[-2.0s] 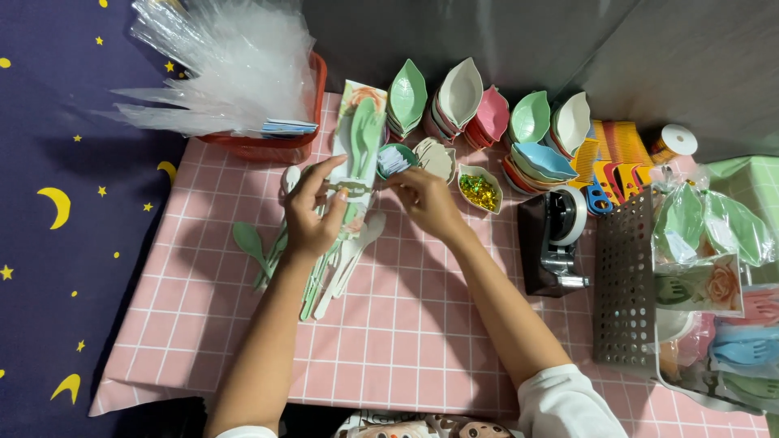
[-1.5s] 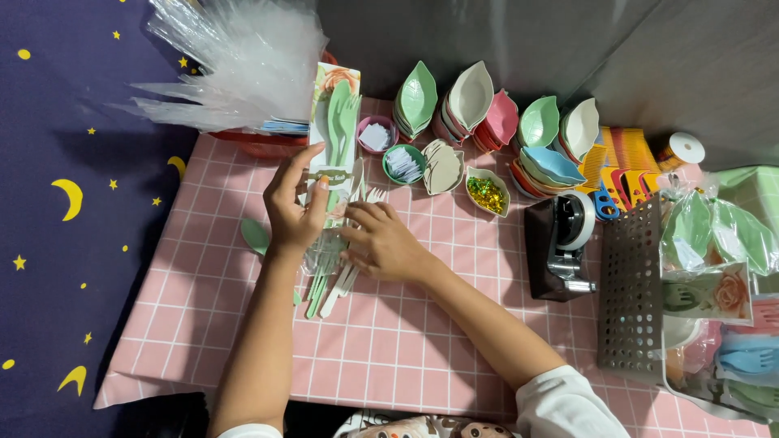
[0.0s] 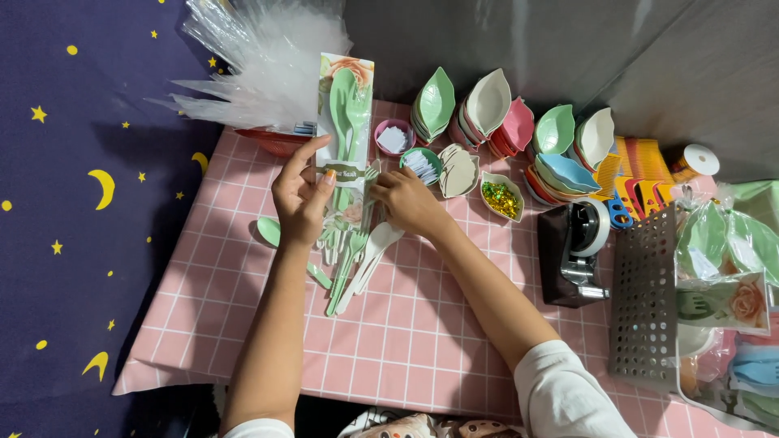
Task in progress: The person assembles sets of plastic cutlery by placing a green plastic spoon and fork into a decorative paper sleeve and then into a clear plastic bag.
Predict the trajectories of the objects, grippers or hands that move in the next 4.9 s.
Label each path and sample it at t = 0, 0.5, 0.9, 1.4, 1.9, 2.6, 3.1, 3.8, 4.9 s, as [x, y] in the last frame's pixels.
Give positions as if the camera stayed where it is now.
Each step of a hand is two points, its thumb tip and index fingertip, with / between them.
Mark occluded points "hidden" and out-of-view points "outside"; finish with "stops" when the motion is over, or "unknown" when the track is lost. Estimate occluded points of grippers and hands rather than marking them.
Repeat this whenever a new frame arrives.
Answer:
green cutlery set in floral sleeve and clear bag: [343, 144] [347, 145] [346, 147] [392, 162] [444, 216] [436, 211] [437, 212] [438, 212] [432, 209]
pair of green chopsticks: [368, 212] [369, 211] [380, 195] [455, 215] [493, 230] [476, 239] [468, 256] [463, 249] [531, 225]
left hand: [331, 177]/[326, 145] [335, 177]/[331, 145] [334, 178]/[330, 147] [385, 193]/[384, 165] [432, 236]/[431, 205] [426, 225]/[424, 193] [426, 225]/[424, 191] [426, 227]/[426, 194] [421, 224]/[416, 191]
right hand: [385, 198]/[373, 196] [382, 212]/[381, 187] [391, 200]/[388, 175] [464, 241]/[459, 233] [497, 238]/[485, 237] [497, 242]/[492, 228] [485, 244]/[483, 235] [472, 264]/[476, 256] [523, 225]/[582, 195]

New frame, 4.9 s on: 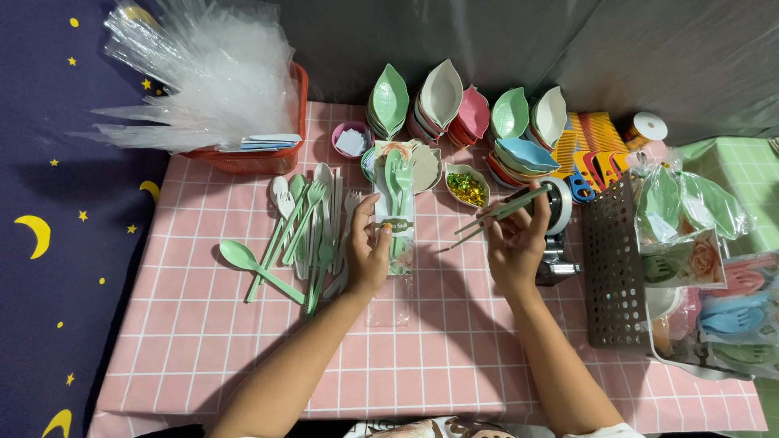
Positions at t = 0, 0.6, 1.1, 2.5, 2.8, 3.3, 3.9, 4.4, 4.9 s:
green cutlery set in floral sleeve and clear bag: [396, 213] [397, 214] [397, 214] [402, 214] [402, 215] [404, 215] [403, 215] [415, 213] [415, 213]
pair of green chopsticks: [493, 217] [484, 229] [486, 227] [514, 294] [529, 354] [596, 389] [554, 215] [483, 109] [445, 129]
left hand: [386, 229]/[377, 197] [386, 228]/[377, 196] [386, 229]/[375, 195] [392, 232]/[379, 196] [390, 234]/[380, 197] [391, 235]/[380, 197] [391, 233]/[378, 196] [402, 233]/[391, 198] [403, 234]/[393, 199]
right hand: [486, 217]/[538, 181] [486, 226]/[517, 188] [477, 226]/[489, 208] [514, 298]/[507, 291] [519, 344]/[511, 340] [591, 383]/[571, 367] [527, 228]/[526, 211] [482, 91]/[571, 56] [435, 124]/[480, 70]

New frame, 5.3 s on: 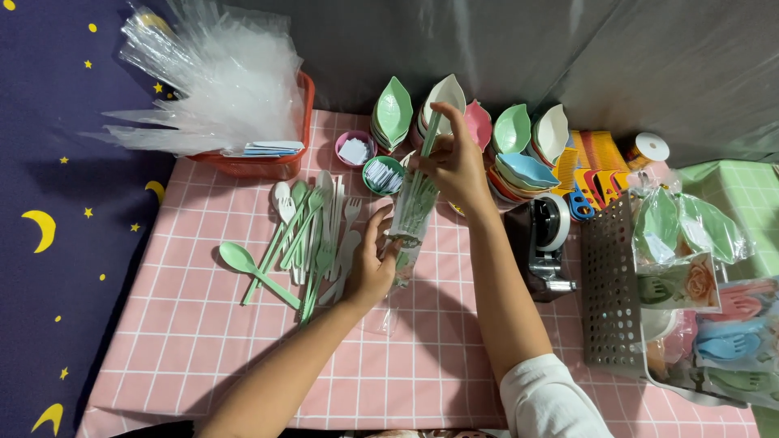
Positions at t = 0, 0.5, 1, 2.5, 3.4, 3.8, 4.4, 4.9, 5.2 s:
green cutlery set in floral sleeve and clear bag: [410, 226] [411, 224] [412, 223] [418, 238] [440, 278] [432, 293] [438, 282] [431, 255] [431, 259]
pair of green chopsticks: [422, 161] [423, 166] [417, 187] [412, 238] [432, 280] [424, 293] [431, 282] [421, 257] [422, 261]
left hand: [401, 240]/[392, 205] [407, 245]/[406, 210] [404, 254]/[402, 208] [419, 261]/[411, 223] [452, 262]/[449, 233] [454, 258]/[446, 222] [458, 267]/[451, 238] [427, 234]/[421, 210] [425, 239]/[423, 215]
right hand: [409, 164]/[431, 105] [413, 167]/[432, 111] [411, 162]/[424, 127] [440, 180]/[434, 167] [467, 227]/[472, 211] [459, 232]/[461, 224] [488, 217]/[501, 223] [443, 245]/[454, 211] [445, 246]/[457, 209]

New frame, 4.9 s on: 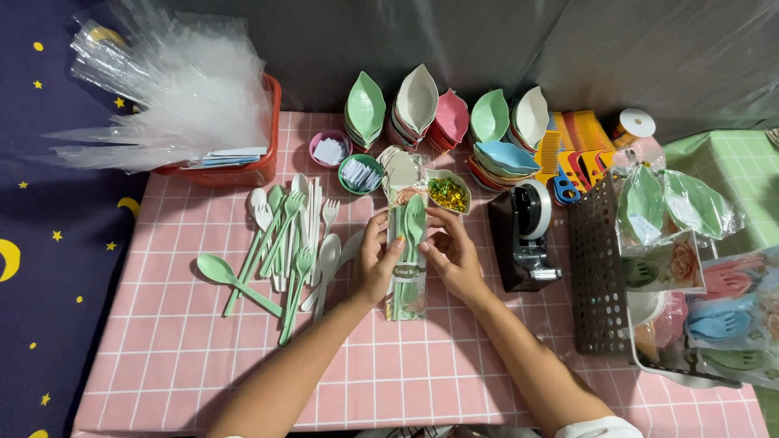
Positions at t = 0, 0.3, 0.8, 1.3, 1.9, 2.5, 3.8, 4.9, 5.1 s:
green cutlery set in floral sleeve and clear bag: [408, 255] [409, 260] [411, 263] [414, 269] [408, 272] [406, 265] [404, 263] [413, 272] [417, 277]
pair of green chopsticks: [398, 258] [399, 262] [402, 265] [405, 271] [399, 274] [397, 268] [395, 267] [405, 273] [409, 277]
left hand: [401, 234]/[395, 209] [400, 239]/[397, 214] [410, 242]/[405, 216] [412, 248]/[407, 221] [404, 244]/[403, 219] [398, 244]/[395, 218] [394, 242]/[390, 214] [412, 253]/[411, 223] [423, 261]/[420, 227]
right hand: [420, 244]/[429, 208] [422, 245]/[431, 206] [427, 238]/[434, 197] [421, 239]/[423, 211] [424, 241]/[421, 224] [424, 238]/[424, 229] [416, 247]/[420, 231] [449, 223]/[463, 199] [475, 211]/[474, 212]

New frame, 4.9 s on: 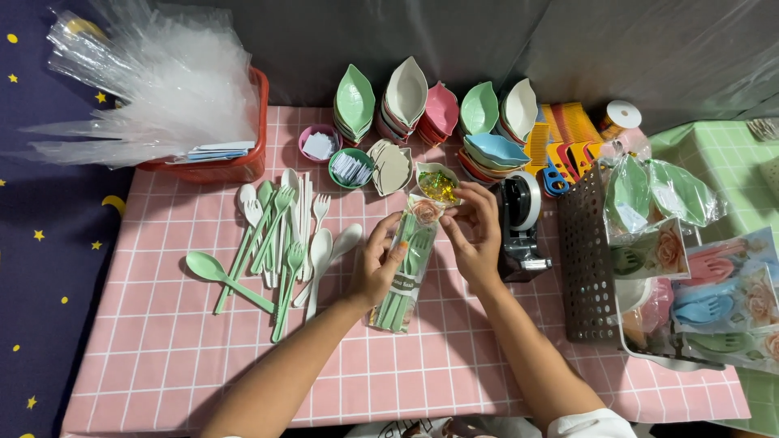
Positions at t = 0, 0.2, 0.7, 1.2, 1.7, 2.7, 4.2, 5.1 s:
green cutlery set in floral sleeve and clear bag: [407, 264] [410, 269] [407, 253] [407, 252] [407, 256] [412, 286] [412, 296] [413, 288]
pair of green chopsticks: [398, 265] [402, 269] [398, 258] [398, 257] [397, 260] [402, 290] [403, 300] [405, 292]
left hand: [405, 245]/[404, 215] [416, 253]/[413, 219] [407, 236]/[385, 193] [392, 235]/[394, 204] [394, 239]/[399, 206] [398, 232]/[393, 212] [396, 228]/[400, 227] [401, 228]/[403, 224]
right hand: [442, 214]/[455, 190] [467, 202]/[466, 203] [432, 216]/[429, 212] [429, 226]/[426, 229] [427, 228]/[425, 231] [428, 233]/[414, 210] [426, 234]/[422, 227] [428, 224]/[424, 233]

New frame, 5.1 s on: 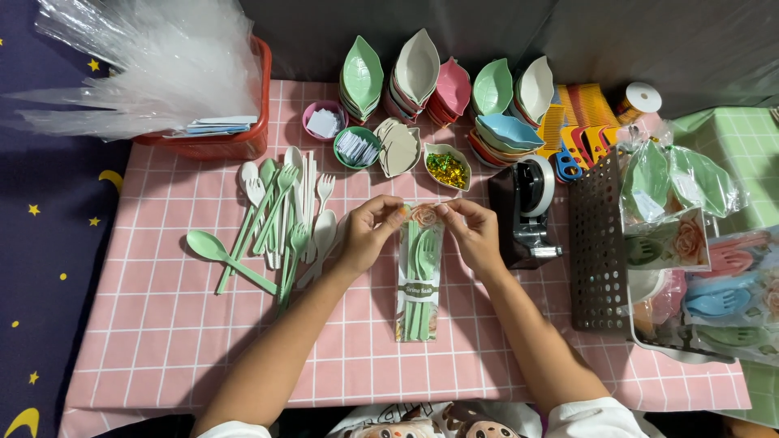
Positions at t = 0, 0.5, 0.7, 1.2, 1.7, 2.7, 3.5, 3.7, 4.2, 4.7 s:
green cutlery set in floral sleeve and clear bag: [419, 273] [423, 265] [422, 268] [398, 261] stops
left hand: [408, 211]/[410, 207] [416, 224]/[403, 204] [415, 236]/[416, 213] [384, 204]/[396, 210] [395, 208]/[402, 217] [393, 210]/[397, 209] [393, 212]/[398, 226] [393, 211]/[404, 213] [398, 215]/[407, 223] [398, 214]/[406, 229]
right hand: [435, 208]/[431, 216] [438, 204]/[441, 215] [430, 211]/[433, 214] [397, 238]/[394, 212] [395, 240]/[396, 225] [614, 303]/[622, 307] [660, 318]/[662, 305] [573, 278]/[579, 275] [416, 208]/[413, 205] [407, 220]/[404, 221]

